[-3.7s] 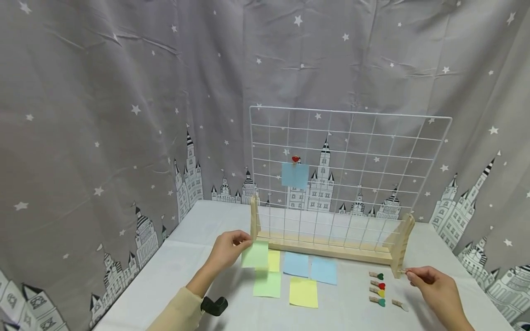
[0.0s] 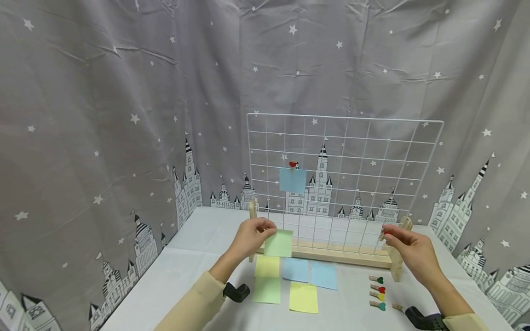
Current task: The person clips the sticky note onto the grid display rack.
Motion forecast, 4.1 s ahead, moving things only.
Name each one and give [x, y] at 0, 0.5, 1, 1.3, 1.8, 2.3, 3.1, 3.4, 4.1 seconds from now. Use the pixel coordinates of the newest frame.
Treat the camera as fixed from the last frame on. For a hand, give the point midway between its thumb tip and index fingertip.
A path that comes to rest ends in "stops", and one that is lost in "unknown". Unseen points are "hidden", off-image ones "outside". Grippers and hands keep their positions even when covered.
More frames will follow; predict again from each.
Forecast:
green sticky note: [278, 244] [288, 242] [299, 242] [301, 239] [309, 229] [318, 221] [322, 204] [323, 200] [327, 193]
wooden clip with red heart: [383, 235] [378, 231] [370, 230] [369, 228] [362, 222] [354, 214] [347, 199] [343, 192] [340, 185]
left hand: [266, 230] [276, 228] [286, 227] [289, 226] [297, 216] [306, 207] [308, 192] [308, 187] [313, 180]
right hand: [373, 230] [367, 228] [361, 228] [359, 227] [353, 221] [347, 213] [337, 200] [335, 193] [332, 183]

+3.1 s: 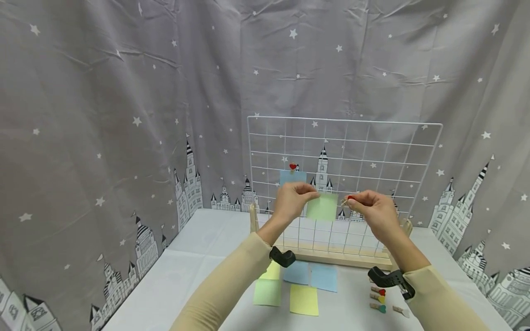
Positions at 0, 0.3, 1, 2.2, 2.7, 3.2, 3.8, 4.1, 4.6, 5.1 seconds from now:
green sticky note: [322, 206] [323, 201] [327, 194] [328, 188] stops
wooden clip with red heart: [347, 200] [343, 194] [340, 187] [336, 172] [332, 172] stops
left hand: [308, 193] [308, 189] [313, 182] [312, 177] [312, 176] [312, 176] [313, 177] [312, 176] [309, 178] [307, 178]
right hand: [337, 201] [335, 195] [332, 185] [326, 172] [322, 171] [320, 172] [318, 170] [319, 170] [319, 169] [323, 169]

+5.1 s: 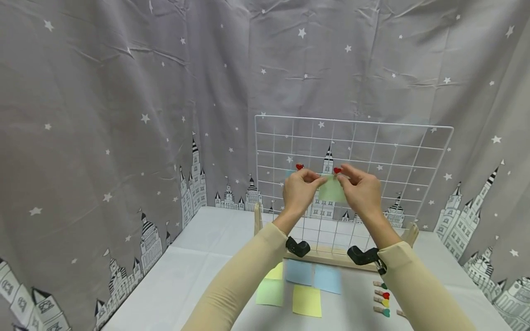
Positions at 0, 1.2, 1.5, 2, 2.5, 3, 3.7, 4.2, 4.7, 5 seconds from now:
left hand: [313, 178] [309, 184] [304, 186] [298, 191] [291, 197] [285, 203] [277, 212] [273, 220] [270, 226] [269, 229]
right hand: [330, 170] [338, 176] [340, 178] [343, 184] [344, 191] [349, 201] [354, 210] [358, 219] [361, 227] [361, 230]

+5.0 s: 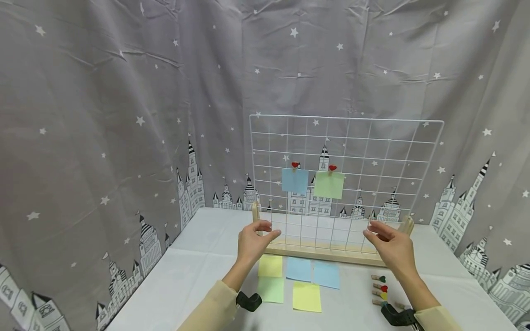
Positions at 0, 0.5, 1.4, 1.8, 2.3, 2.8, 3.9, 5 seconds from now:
left hand: [267, 227] [263, 236] [260, 253] [261, 259] [260, 266] [260, 269] [260, 279] [258, 273]
right hand: [357, 225] [357, 237] [356, 251] [359, 253] [365, 256] [370, 259] [385, 271] [394, 280]

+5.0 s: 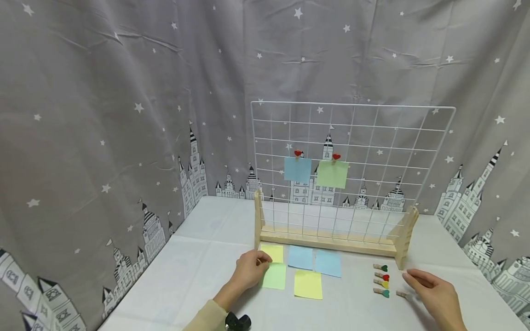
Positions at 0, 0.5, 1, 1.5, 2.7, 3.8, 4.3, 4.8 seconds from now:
green sticky note: [274, 276] [275, 274] [275, 272] [277, 271] [277, 263] [278, 257] [283, 253] [287, 250]
wooden clip with grey heart: [404, 295] [404, 295] [404, 295] [403, 294] [403, 297] [409, 286] [412, 284] [413, 282]
left hand: [260, 262] [260, 260] [260, 260] [260, 259] [262, 252] [264, 244] [267, 240] [271, 238]
right hand: [396, 270] [397, 278] [395, 285] [393, 289] [393, 295] [399, 286] [403, 279] [403, 276]

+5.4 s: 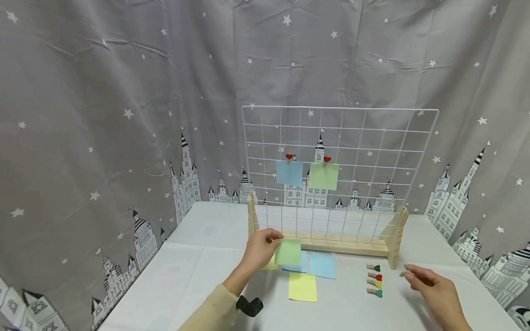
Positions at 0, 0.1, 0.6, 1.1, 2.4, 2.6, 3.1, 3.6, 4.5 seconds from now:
green sticky note: [288, 252] [289, 251] [294, 250] [301, 248] [318, 241] [320, 239] [323, 239] [328, 240] [339, 231]
wooden clip with grey heart: [406, 274] [405, 272] [406, 267] [405, 260] [389, 245] [385, 242] [384, 239] [384, 236] [380, 220]
left hand: [271, 238] [272, 238] [277, 238] [283, 235] [300, 226] [302, 226] [307, 226] [311, 225] [319, 214]
right hand: [394, 269] [393, 269] [394, 260] [392, 254] [378, 241] [375, 237] [374, 234] [374, 231] [372, 216]

